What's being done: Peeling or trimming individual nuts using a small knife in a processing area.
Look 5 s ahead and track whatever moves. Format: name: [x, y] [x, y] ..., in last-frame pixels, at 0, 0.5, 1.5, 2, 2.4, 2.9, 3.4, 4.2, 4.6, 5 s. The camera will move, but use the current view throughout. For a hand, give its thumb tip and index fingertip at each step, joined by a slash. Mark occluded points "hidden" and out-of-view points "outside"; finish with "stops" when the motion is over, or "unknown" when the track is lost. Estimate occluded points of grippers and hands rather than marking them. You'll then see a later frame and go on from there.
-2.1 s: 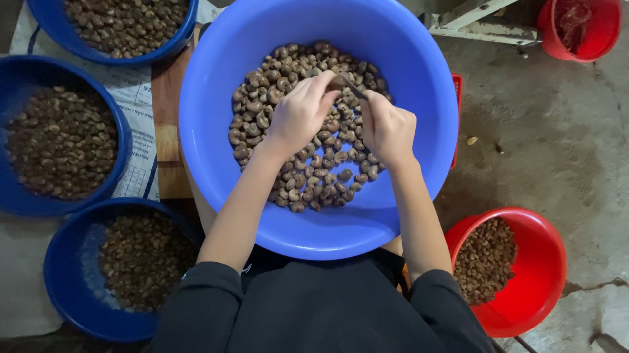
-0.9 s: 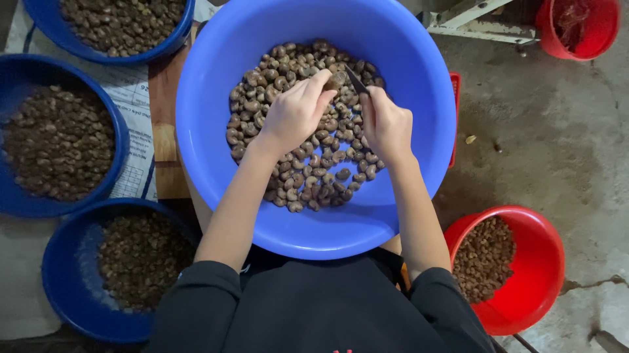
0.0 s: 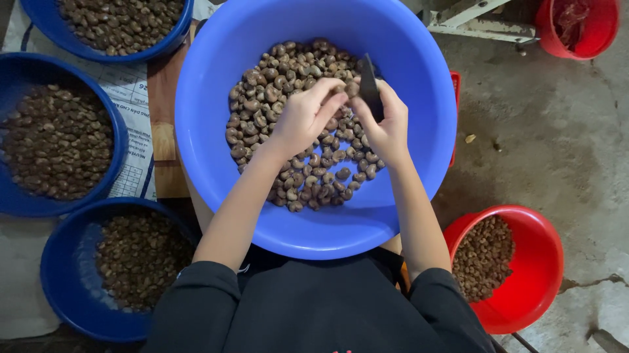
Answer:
small dark knife: [369, 81] [352, 81] [376, 67] [510, 126] [476, 138] [449, 40] [412, 36] [367, 57] [344, 65] [346, 64]
brown cashew nut: [352, 88] [329, 80] [349, 91] hidden hidden hidden hidden hidden hidden hidden
brown cashew nut: hidden hidden hidden hidden hidden hidden hidden [346, 84] [323, 61] [322, 56]
left hand: [343, 98]/[346, 89] [330, 88]/[328, 82] [342, 99]/[344, 88] [309, 81]/[285, 59] [355, 102]/[343, 83] [350, 204]/[347, 198] [326, 83]/[341, 74] [340, 97]/[346, 77] [321, 67]/[328, 68] [319, 66]/[322, 64]
right hand: [354, 96]/[357, 81] [360, 94]/[359, 86] [371, 85]/[368, 86] [491, 119]/[491, 131] [492, 125]/[479, 128] [460, 22]/[450, 22] [409, 46]/[410, 53] [352, 76]/[359, 80] [355, 81]/[355, 78] [360, 82]/[354, 70]

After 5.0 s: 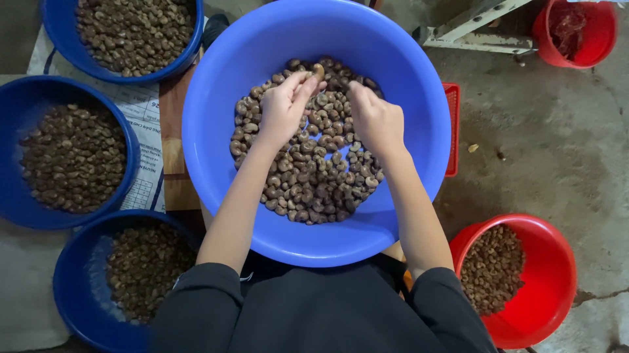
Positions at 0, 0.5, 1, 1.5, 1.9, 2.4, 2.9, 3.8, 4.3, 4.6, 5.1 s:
small dark knife: [341, 78] [341, 85] [361, 74] [357, 79] [346, 74] [346, 82] [361, 72] [344, 82] [346, 79] [348, 83] [370, 71]
brown cashew nut: [317, 72] [318, 86] [320, 87] [341, 96] [320, 74] [319, 76] [345, 100] [325, 83] [326, 83] [329, 83] [337, 86]
left hand: [315, 80]/[318, 79] [322, 93]/[317, 83] [323, 95]/[319, 88] [340, 100]/[345, 93] [319, 81]/[317, 74] [314, 83]/[315, 78] [339, 106]/[338, 95] [325, 91]/[321, 83] [325, 90]/[323, 89] [323, 90]/[329, 88] [331, 95]/[336, 87]

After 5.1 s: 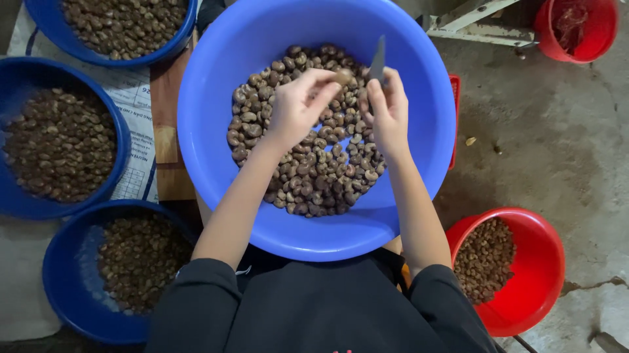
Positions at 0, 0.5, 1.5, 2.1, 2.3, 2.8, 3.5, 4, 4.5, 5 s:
small dark knife: [377, 62] [378, 70] [353, 73] [352, 78] [358, 74] [466, 89] [471, 86] [359, 72] [367, 68] [346, 73]
brown cashew nut: [343, 76] [354, 91] [340, 79] [335, 75] [340, 79] [434, 93] hidden hidden hidden hidden
brown cashew nut: hidden hidden hidden hidden hidden hidden hidden [344, 84] [340, 82] [325, 63]
left hand: [336, 87]/[341, 78] [344, 93]/[357, 92] [339, 91]/[339, 82] [334, 88]/[331, 80] [338, 93]/[335, 84] [351, 116]/[345, 101] [334, 136]/[336, 137] [337, 81]/[343, 72] [342, 93]/[345, 75] [321, 74]/[318, 57]
right hand: [371, 81]/[366, 78] [359, 92]/[363, 87] [366, 91]/[366, 87] [363, 95]/[361, 87] [363, 90]/[361, 95] [445, 77]/[452, 84] [458, 98]/[466, 93] [348, 92]/[354, 84] [355, 85]/[361, 77] [355, 92]/[354, 82]

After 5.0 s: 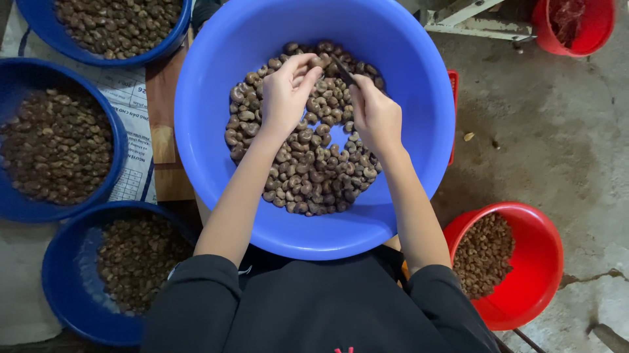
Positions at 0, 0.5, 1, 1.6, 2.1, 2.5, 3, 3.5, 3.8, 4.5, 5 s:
small dark knife: [343, 71] [350, 68] [357, 71] [355, 81] [376, 68] [349, 75] [356, 79] [358, 79] [361, 74] [528, 114] [403, 58]
brown cashew nut: [322, 61] [323, 60] [330, 64] [345, 94] [352, 81] [336, 73] [340, 74] [342, 75] [341, 75] hidden hidden
left hand: [319, 72]/[315, 55] [319, 71]/[318, 57] [326, 74]/[325, 63] [347, 95]/[341, 92] [348, 89]/[355, 82] [338, 84]/[339, 86] [343, 86]/[346, 87] [344, 87]/[345, 85] [340, 84]/[342, 86] [307, 110]/[316, 106] [311, 114]/[312, 105]
right hand: [353, 90]/[352, 80] [360, 88]/[361, 77] [365, 90]/[365, 81] [340, 97]/[350, 86] [355, 88]/[360, 88] [358, 94]/[356, 86] [362, 97]/[360, 89] [363, 96]/[363, 89] [369, 93]/[367, 87] [506, 107]/[516, 116] [391, 66]/[398, 61]

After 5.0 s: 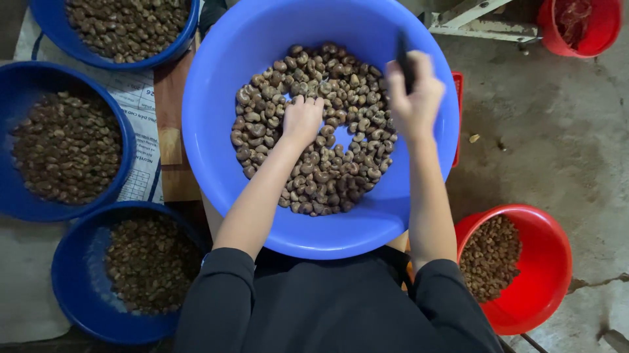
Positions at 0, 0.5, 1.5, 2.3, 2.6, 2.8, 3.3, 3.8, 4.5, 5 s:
small dark knife: [404, 57] [357, 70] [358, 68] [345, 77] [371, 61] [382, 63] [377, 81] [356, 68] [370, 71] [370, 68]
brown cashew nut: hidden [342, 75] [324, 60] [327, 60] [351, 77] [354, 84] [357, 91] [334, 65] [356, 81] [338, 75]
left hand: [314, 115]/[315, 106] [345, 80]/[342, 69] [326, 69]/[326, 53] [330, 75]/[332, 61] [337, 83]/[341, 75] [349, 86]/[356, 82] [350, 93]/[353, 79] [336, 79]/[330, 66] [347, 97]/[353, 83] [348, 83]/[353, 74]
right hand: [392, 65]/[399, 60] [360, 83]/[356, 80] [363, 87]/[364, 73] [360, 89]/[363, 82] [360, 84]/[361, 76] [361, 85]/[362, 77] [359, 92]/[356, 77] [367, 87]/[367, 79] [354, 90]/[358, 78] [357, 85]/[357, 77]

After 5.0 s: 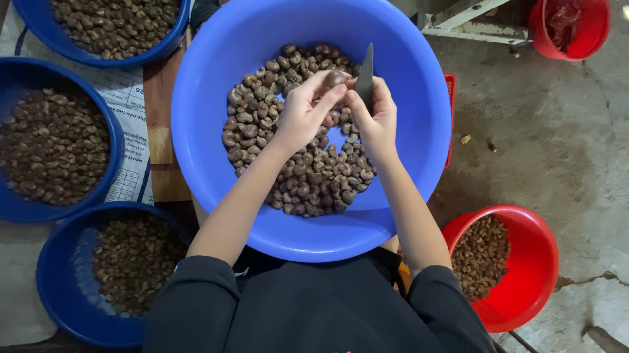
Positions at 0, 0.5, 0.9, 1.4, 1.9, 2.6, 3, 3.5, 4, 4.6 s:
small dark knife: [367, 73] [351, 78] [345, 76] [419, 73] [521, 85] [417, 44] [385, 47] [345, 63] [348, 67] [380, 58]
brown cashew nut: [335, 79] [328, 77] [337, 86] [386, 86] hidden hidden hidden hidden hidden hidden
brown cashew nut: hidden hidden hidden hidden hidden hidden hidden [322, 65] [329, 68] [342, 82]
left hand: [345, 88]/[350, 78] [331, 92]/[315, 102] [338, 98]/[324, 111] [335, 108]/[321, 95] [360, 140]/[356, 111] [336, 134]/[350, 126] [350, 98]/[355, 89] [324, 78]/[326, 60] [329, 81]/[331, 59] [334, 95]/[341, 79]
right hand: [353, 89]/[354, 81] [358, 92]/[354, 82] [353, 95]/[350, 88] [392, 80]/[398, 75] [500, 80]/[504, 86] [397, 52]/[402, 58] [384, 63]/[383, 72] [357, 82]/[358, 80] [360, 86]/[360, 80] [364, 77]/[361, 74]

